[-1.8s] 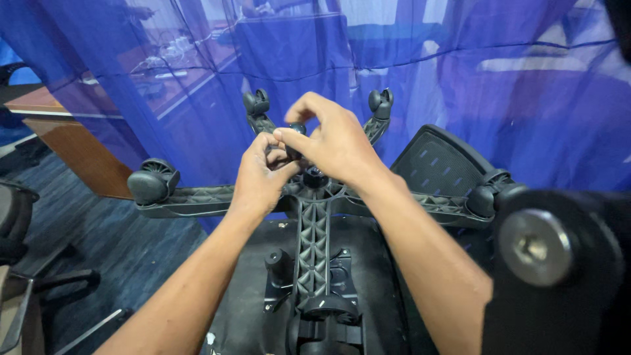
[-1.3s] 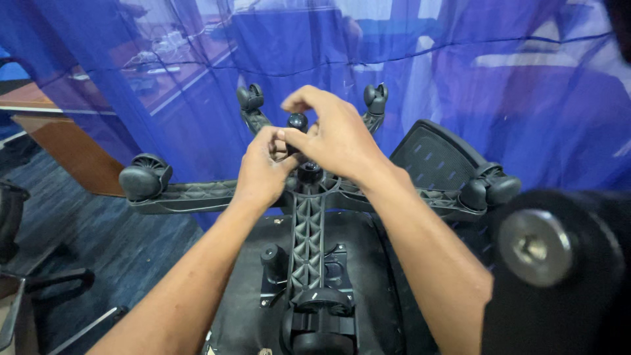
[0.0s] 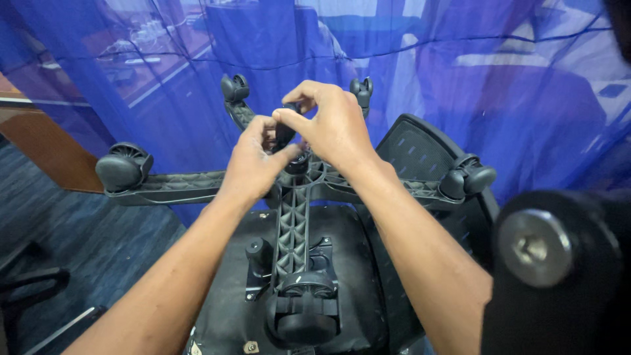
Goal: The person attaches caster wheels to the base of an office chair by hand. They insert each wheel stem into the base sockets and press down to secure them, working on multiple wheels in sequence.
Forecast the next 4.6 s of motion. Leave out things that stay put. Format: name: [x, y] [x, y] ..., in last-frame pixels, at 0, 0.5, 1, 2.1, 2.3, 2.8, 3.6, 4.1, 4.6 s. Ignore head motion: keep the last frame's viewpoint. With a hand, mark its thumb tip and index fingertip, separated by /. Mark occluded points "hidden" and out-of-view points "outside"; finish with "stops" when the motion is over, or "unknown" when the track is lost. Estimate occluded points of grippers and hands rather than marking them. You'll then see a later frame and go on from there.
black ribbed-handle screwdriver: [287, 124] [280, 125] [267, 128] [267, 127] [261, 126] [261, 126] [260, 126] stops
left hand: [301, 147]/[285, 131] [291, 147]/[275, 127] [286, 150]/[270, 128] [278, 156]/[272, 145] [275, 153]/[270, 136] [275, 149]/[263, 134] [274, 143]/[261, 129] [265, 144]/[253, 129] [269, 146]/[262, 130]
right hand: [276, 112]/[288, 98] [279, 121]/[276, 103] [256, 117]/[277, 103] [255, 121]/[279, 101] [264, 122]/[249, 90] [254, 128]/[251, 92] [260, 123]/[249, 106] [259, 124]/[248, 99] [252, 125]/[259, 91]

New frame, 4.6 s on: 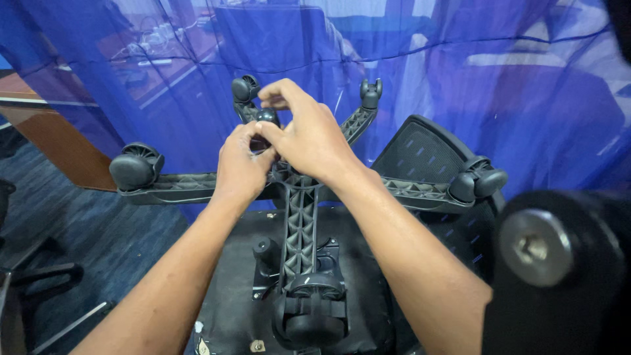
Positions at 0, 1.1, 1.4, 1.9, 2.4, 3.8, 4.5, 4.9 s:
black ribbed-handle screwdriver: [264, 128] [261, 133] [264, 129] [277, 131] stops
left hand: [277, 149]/[270, 133] [284, 148]/[272, 129] [276, 150]/[273, 132] [283, 150]/[275, 131] [284, 151]/[278, 130] [286, 140]/[277, 130] [288, 142]/[279, 122] [288, 145]/[279, 127]
right hand: [261, 128]/[268, 94] [254, 127]/[261, 106] [262, 131]/[253, 100] [256, 125]/[272, 102] [261, 121]/[287, 113] [274, 126]/[276, 112] [279, 125]/[268, 113] [259, 123]/[287, 108]

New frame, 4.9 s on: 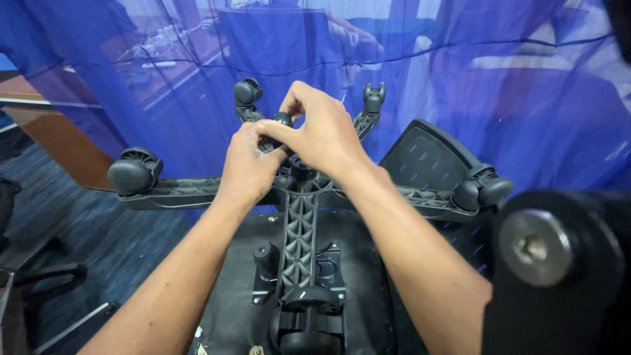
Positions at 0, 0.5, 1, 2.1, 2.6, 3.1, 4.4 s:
right hand: [261, 127]/[289, 111] [266, 123]/[294, 110] [264, 121]/[281, 112] [265, 122]/[294, 114] [268, 120]/[275, 105] [276, 120]/[268, 104] [261, 122]/[281, 111]

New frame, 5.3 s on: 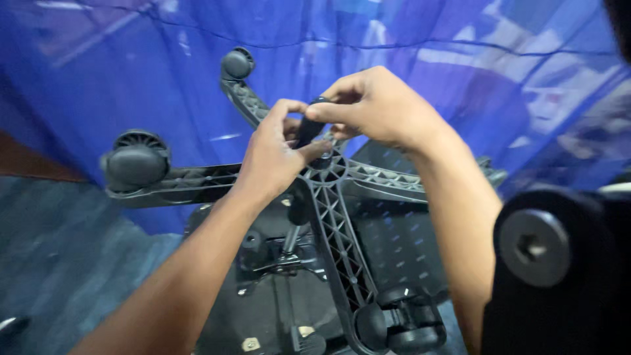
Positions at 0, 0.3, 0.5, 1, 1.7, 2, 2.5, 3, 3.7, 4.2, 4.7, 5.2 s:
black ribbed-handle screwdriver: [311, 123] [312, 119] [315, 125] [337, 95] [290, 149] [272, 157] [250, 182] [247, 189] [237, 188] [247, 191] [244, 201] [235, 194]
left hand: [324, 149]/[307, 117] [318, 140]/[311, 120] [322, 145]/[315, 124] [319, 127]/[313, 102] [269, 169]/[277, 144] [240, 185]/[255, 162] [238, 200]/[235, 167] [235, 211]/[234, 171] [223, 205]/[218, 175] [228, 204]/[224, 178] [233, 209]/[228, 185] [227, 213]/[216, 170]
right hand: [315, 114]/[318, 116] [313, 111]/[317, 113] [319, 118]/[315, 109] [370, 75]/[356, 68] [330, 143]/[313, 133] [310, 155]/[292, 131] [284, 167]/[294, 190] [259, 192]/[271, 209] [254, 194]/[261, 202] [269, 214]/[268, 175] [263, 198]/[269, 194] [258, 190]/[273, 207]

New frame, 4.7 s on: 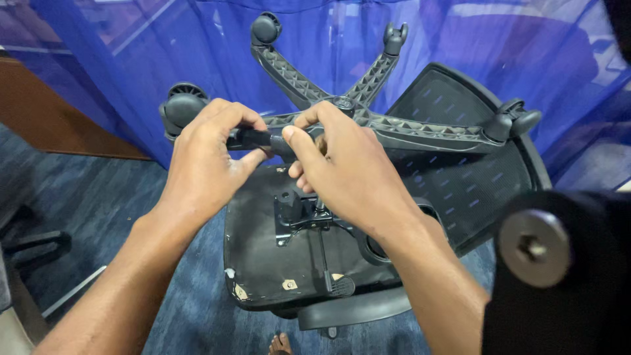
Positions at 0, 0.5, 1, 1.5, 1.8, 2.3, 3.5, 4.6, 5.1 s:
black ribbed-handle screwdriver: [271, 142] [263, 136] [259, 132] [263, 136] [264, 141] [260, 146] [257, 137] stops
left hand: [262, 153]/[257, 129] [257, 154]/[245, 114] [246, 156]/[242, 119] [245, 150]/[239, 123] [245, 153]/[241, 124] [243, 159]/[246, 131] [246, 153]/[244, 127] [243, 151]/[234, 119] [239, 150]/[242, 123]
right hand: [287, 133]/[293, 134] [283, 129]/[297, 149] [271, 135]/[285, 156] [265, 146]/[280, 133] [283, 126]/[292, 158] [274, 131]/[284, 174] [248, 151]/[264, 142] [269, 134]/[282, 158] [271, 126]/[284, 157]

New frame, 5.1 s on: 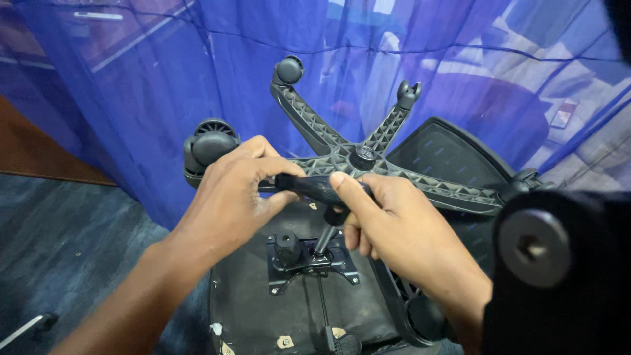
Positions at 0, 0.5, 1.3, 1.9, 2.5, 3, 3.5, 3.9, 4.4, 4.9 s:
black ribbed-handle screwdriver: [315, 187] [318, 179] [313, 187] [308, 186] [313, 178] [317, 180] [310, 182] [310, 188] [303, 184] [296, 177]
left hand: [291, 199]/[297, 172] [295, 195]/[297, 164] [302, 208]/[294, 169] [291, 199]/[289, 167] [290, 191]/[284, 161] [294, 194]/[286, 162] [291, 196]/[294, 171] [286, 200]/[301, 171] [285, 199]/[290, 174] [270, 189]/[290, 170]
right hand: [335, 180]/[338, 209] [340, 179]/[348, 203] [334, 186]/[342, 209] [323, 186]/[333, 211] [330, 189]/[341, 174] [315, 189]/[338, 169] [327, 186]/[334, 196] [324, 181]/[326, 215] [312, 193]/[326, 206] [299, 192]/[311, 165]

